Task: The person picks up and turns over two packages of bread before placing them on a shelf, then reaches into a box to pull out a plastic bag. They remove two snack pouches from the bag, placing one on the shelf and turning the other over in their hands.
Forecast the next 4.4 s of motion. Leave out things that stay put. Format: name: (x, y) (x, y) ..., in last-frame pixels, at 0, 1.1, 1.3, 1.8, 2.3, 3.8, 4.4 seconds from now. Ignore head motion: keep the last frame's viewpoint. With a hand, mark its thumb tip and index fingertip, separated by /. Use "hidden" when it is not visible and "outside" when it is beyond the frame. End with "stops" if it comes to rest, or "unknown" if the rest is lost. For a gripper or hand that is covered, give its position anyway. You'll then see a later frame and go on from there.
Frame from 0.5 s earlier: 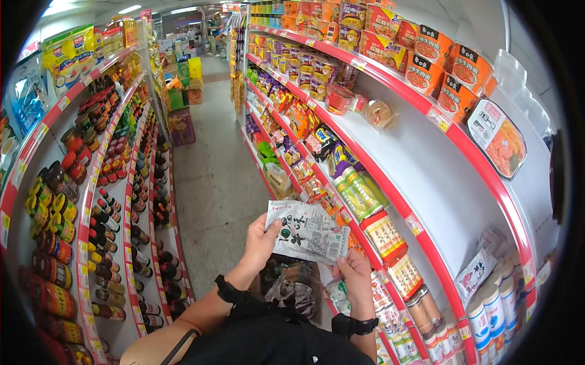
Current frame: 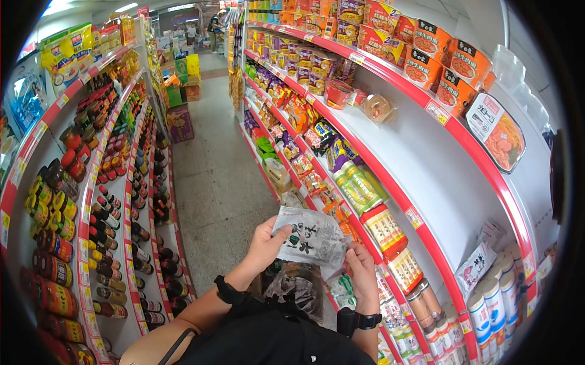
white snack pouch with black characters: (311, 239) (302, 248) (304, 250) (296, 224) (299, 236) (301, 246) (299, 251)
left hand: (289, 226)/(296, 220) (281, 228)/(288, 229) (280, 229)/(286, 232) (281, 226)/(302, 230) (291, 252)/(300, 241) (296, 257)/(301, 248) (296, 258)/(302, 248)
right hand: (346, 251)/(343, 249) (333, 243)/(333, 235) (337, 242)/(335, 236) (314, 248)/(316, 238) (316, 247)/(323, 238) (305, 258)/(305, 248) (304, 253)/(305, 243)

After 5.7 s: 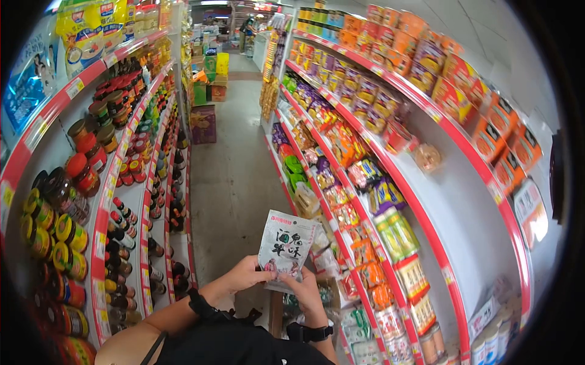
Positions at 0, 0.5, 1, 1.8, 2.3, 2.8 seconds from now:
white snack pouch with black characters: (286, 250) (218, 141) (225, 96) (225, 62) (229, 52) (233, 46)
left hand: (274, 276)/(281, 268) (214, 159)/(217, 157) (227, 105)/(227, 105) (225, 63)/(226, 64) (230, 54)/(230, 54) (233, 48)/(233, 48)
right hand: (282, 276)/(283, 264) (218, 154)/(218, 152) (229, 102)/(226, 101) (227, 65)/(226, 66) (231, 55)/(230, 56) (235, 49)/(234, 49)

